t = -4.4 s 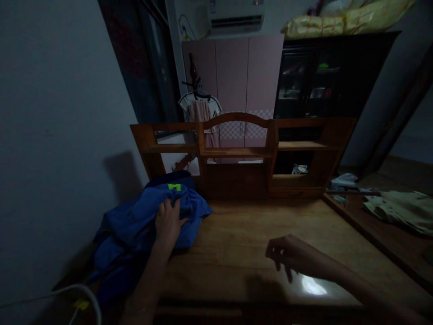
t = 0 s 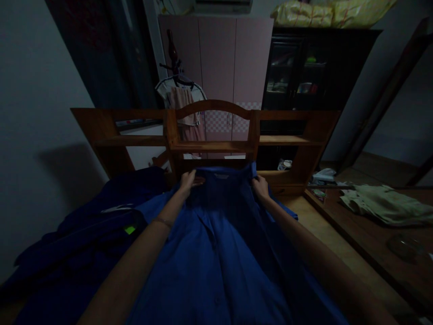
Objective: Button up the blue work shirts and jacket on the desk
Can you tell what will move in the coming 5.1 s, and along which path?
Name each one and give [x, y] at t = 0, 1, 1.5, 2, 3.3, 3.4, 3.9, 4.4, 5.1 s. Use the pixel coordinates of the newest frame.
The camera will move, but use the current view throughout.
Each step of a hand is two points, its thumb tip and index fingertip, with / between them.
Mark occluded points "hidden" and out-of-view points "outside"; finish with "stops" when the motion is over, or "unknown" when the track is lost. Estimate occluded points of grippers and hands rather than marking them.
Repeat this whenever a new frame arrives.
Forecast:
blue short-sleeved work shirt with neon stripe: [223, 257] [231, 263] [236, 266] [233, 272] [230, 272] [230, 272] [230, 262] [228, 261] [227, 258]

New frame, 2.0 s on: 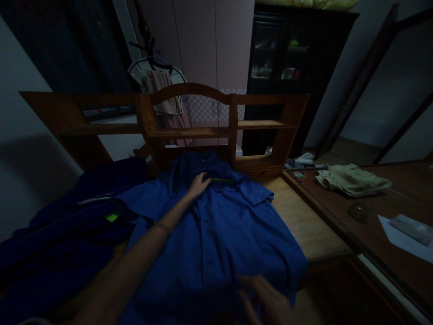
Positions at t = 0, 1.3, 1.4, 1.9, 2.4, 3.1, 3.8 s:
blue short-sleeved work shirt with neon stripe: [213, 242] [210, 242] [210, 242] [214, 237] [208, 234] stops
left hand: [213, 180]/[211, 175] [106, 279]/[104, 279] [128, 240]/[123, 241] [107, 188]/[106, 190] [131, 170]/[123, 163] unknown
right hand: [258, 285]/[250, 272] [286, 218]/[287, 206] [273, 206]/[277, 194] unknown

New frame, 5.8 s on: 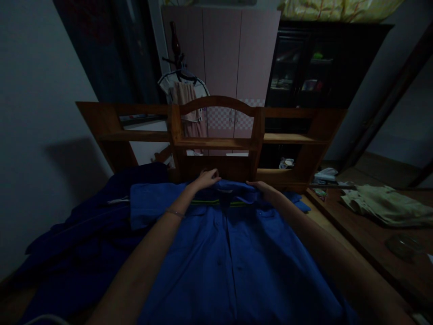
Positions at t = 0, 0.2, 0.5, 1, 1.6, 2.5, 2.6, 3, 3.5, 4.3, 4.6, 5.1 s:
blue short-sleeved work shirt with neon stripe: [230, 257] [230, 253] [229, 252] [228, 251] [229, 250] [227, 244] [226, 243] [224, 248] stops
left hand: [221, 179]/[219, 178] [215, 177]/[212, 177] [206, 184]/[205, 176] [209, 178]/[207, 165] [218, 201]/[215, 198] [219, 201]/[218, 197] [219, 202]/[219, 198] [219, 203]/[220, 199] [218, 203]/[221, 201] [224, 199]/[223, 200] stops

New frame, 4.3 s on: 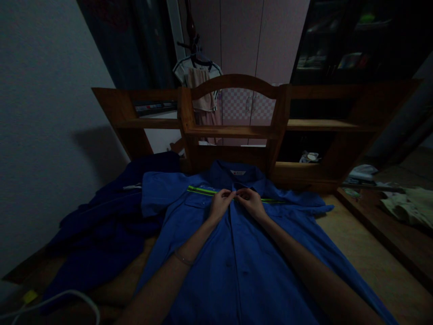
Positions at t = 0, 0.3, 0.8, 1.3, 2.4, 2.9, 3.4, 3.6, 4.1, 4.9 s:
left hand: [235, 193]/[234, 194] [235, 195]/[232, 194] [235, 196]/[232, 196] [235, 197]/[232, 194] [236, 197]/[232, 193] [235, 196]/[232, 193] [233, 198]/[233, 199] [233, 202]/[233, 200] [227, 206]/[231, 206] [235, 216]/[234, 216]
right hand: [237, 197]/[237, 193] [236, 197]/[236, 195] [237, 194]/[236, 195] [238, 195]/[237, 197] [239, 194]/[238, 196] [239, 196]/[238, 193] [239, 194]/[236, 193] [238, 201]/[236, 194] [241, 215]/[235, 203] [243, 212]/[239, 203]

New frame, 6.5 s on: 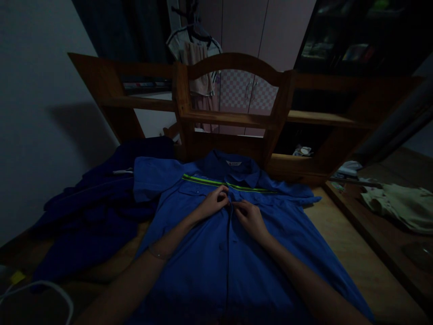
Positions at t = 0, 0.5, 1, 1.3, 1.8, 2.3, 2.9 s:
left hand: [230, 199]/[232, 195] [224, 210]/[225, 204] [225, 210]/[226, 209] [226, 206]/[230, 208] [227, 206]/[230, 209] [234, 205]/[235, 206] [237, 203]/[233, 207]

